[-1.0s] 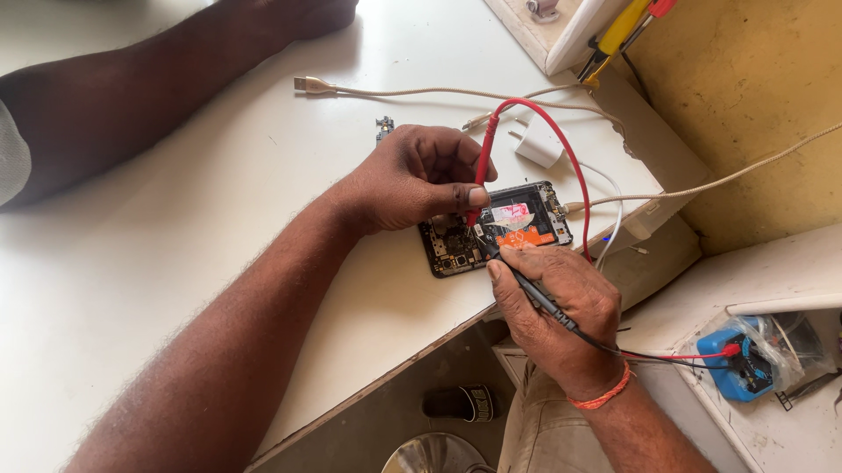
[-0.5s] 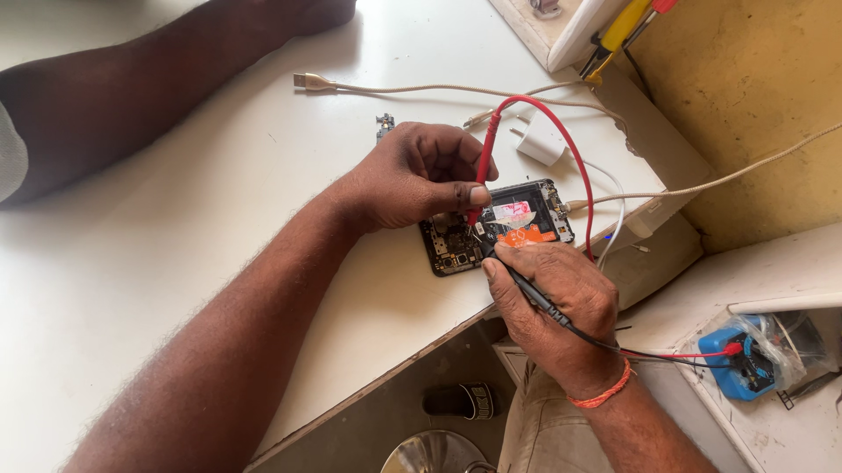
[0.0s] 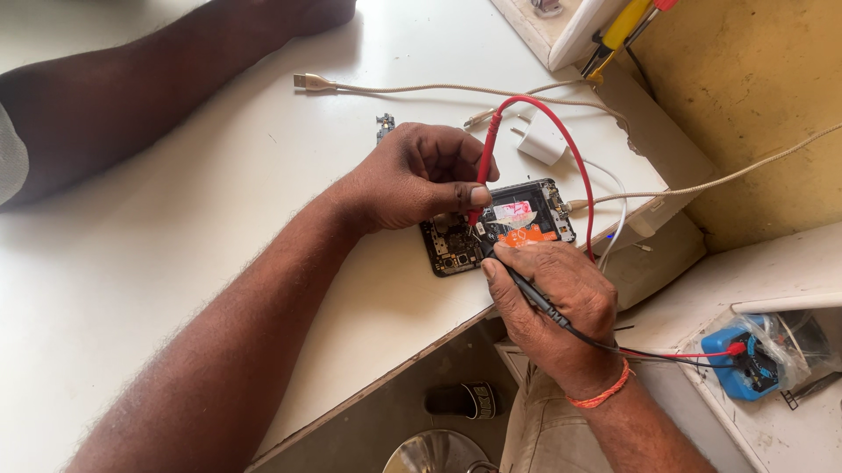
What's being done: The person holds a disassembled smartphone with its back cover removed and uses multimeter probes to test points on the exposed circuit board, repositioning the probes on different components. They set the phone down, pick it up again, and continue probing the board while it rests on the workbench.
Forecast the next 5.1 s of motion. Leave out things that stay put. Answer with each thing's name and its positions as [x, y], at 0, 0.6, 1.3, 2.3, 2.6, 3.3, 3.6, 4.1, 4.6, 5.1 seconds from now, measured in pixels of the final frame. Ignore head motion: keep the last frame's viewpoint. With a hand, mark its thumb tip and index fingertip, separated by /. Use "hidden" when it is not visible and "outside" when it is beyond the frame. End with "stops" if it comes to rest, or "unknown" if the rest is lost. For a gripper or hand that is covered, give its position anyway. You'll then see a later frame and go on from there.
red multimeter probe: [485, 166] [485, 167] [480, 164] [517, 405] [504, 386] hidden hidden hidden hidden hidden
black multimeter probe: [526, 288] [525, 294] [520, 294] [564, 413] [515, 406] hidden hidden hidden hidden hidden
left hand: [484, 200]/[490, 180] [482, 200]/[490, 179] [480, 190]/[484, 173] [470, 176]/[480, 181] [402, 77]/[421, 130] [268, 47]/[402, 110] [251, 46]/[397, 97] [426, 218]/[405, 194] [443, 273]/[430, 191] [446, 268]/[431, 195]
right hand: [493, 262]/[500, 251] [493, 265]/[498, 252] [492, 273]/[503, 255] [535, 368]/[520, 379] [513, 373]/[508, 375] [545, 290]/[559, 253] [445, 311]/[430, 282] [434, 299]/[432, 280] [447, 304]/[443, 281] [561, 234]/[573, 181]

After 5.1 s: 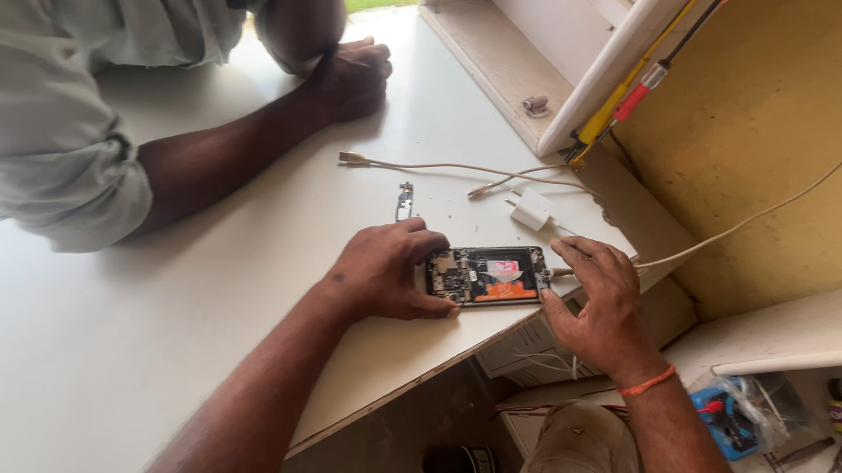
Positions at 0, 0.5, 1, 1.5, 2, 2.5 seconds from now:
disassembled smartphone: [485, 276] [483, 270] [465, 282] [440, 288] [440, 279] [437, 276]
gold braided charging cable: [710, 238] [710, 243] [697, 213] [677, 214] [686, 238] [693, 223]
left hand: [448, 315]/[439, 254] [438, 301]/[440, 233] [439, 333]/[449, 232] [419, 344]/[434, 240] [427, 328]/[421, 240] [427, 321]/[421, 235]
right hand: [546, 292]/[554, 248] [555, 288]/[554, 270] [523, 316]/[529, 305] [491, 317]/[497, 308] [499, 309]/[502, 296] [515, 280]/[510, 248]

